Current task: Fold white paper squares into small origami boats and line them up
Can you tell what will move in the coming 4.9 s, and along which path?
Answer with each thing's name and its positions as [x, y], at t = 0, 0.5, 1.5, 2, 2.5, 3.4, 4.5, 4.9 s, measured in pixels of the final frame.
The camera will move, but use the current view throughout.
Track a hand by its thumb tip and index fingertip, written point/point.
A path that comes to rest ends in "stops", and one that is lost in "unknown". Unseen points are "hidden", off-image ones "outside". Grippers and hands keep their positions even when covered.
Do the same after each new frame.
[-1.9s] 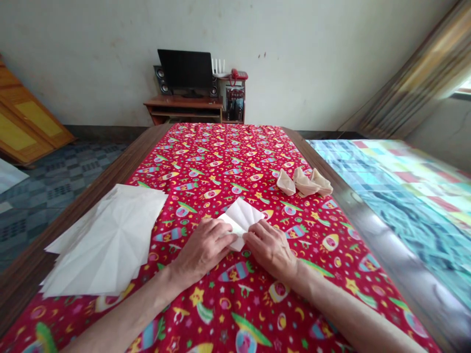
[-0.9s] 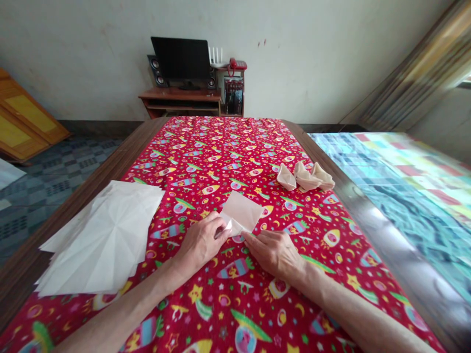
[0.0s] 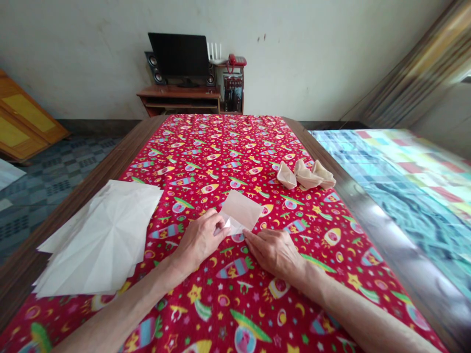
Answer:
white paper square being folded: [240, 214] [240, 213] [240, 213] [240, 213] [239, 214] [244, 228] [238, 227] [238, 227]
left hand: [227, 227]/[221, 230] [227, 227]/[223, 229] [224, 227]/[223, 226] [230, 237]/[244, 231] [226, 239]/[249, 230] [219, 229]/[236, 225] [215, 250]/[237, 238] [219, 254]/[239, 241]
right hand: [250, 240]/[247, 237] [250, 243]/[246, 240] [252, 243]/[247, 237] [251, 241]/[248, 237] [256, 242]/[251, 236] [255, 253]/[249, 250] [247, 230]/[255, 238] [247, 230]/[255, 237]

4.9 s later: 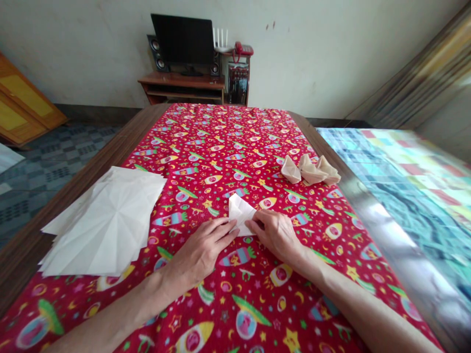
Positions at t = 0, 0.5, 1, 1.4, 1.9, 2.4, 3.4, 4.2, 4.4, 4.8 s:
left hand: [222, 243]/[242, 232] [221, 246]/[242, 232] [232, 219]/[243, 211] [238, 214]/[237, 214] [239, 214]/[238, 212] [238, 216]/[238, 218] [235, 250]/[246, 230] [234, 249]/[247, 231] [233, 241]/[245, 231] [236, 212]/[243, 210]
right hand: [250, 222]/[257, 228] [249, 222]/[257, 228] [250, 222]/[258, 228] [250, 223]/[257, 228] [249, 223]/[257, 229] [249, 223]/[256, 228] [249, 223]/[257, 229] [251, 248]/[236, 232] stops

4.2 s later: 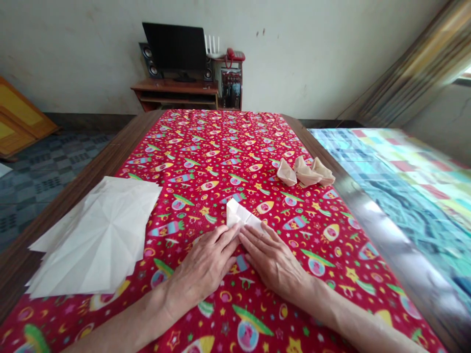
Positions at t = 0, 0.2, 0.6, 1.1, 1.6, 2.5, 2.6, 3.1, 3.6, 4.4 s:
left hand: [233, 257]/[245, 238] [232, 248]/[243, 238] [234, 218]/[240, 216] [237, 219]/[234, 219] [237, 219]/[236, 217] [208, 243]/[233, 234] [208, 244]/[233, 236] [204, 249]/[231, 239] [225, 257]/[244, 242] [224, 231]/[237, 213]
right hand: [249, 255]/[234, 239] [249, 257]/[237, 240] [249, 254]/[236, 241] [248, 253]/[237, 241] [244, 250]/[237, 234] [243, 248]/[237, 234] [243, 248]/[237, 235] [243, 247]/[236, 236] [243, 244]/[238, 233] [243, 243]/[239, 234]

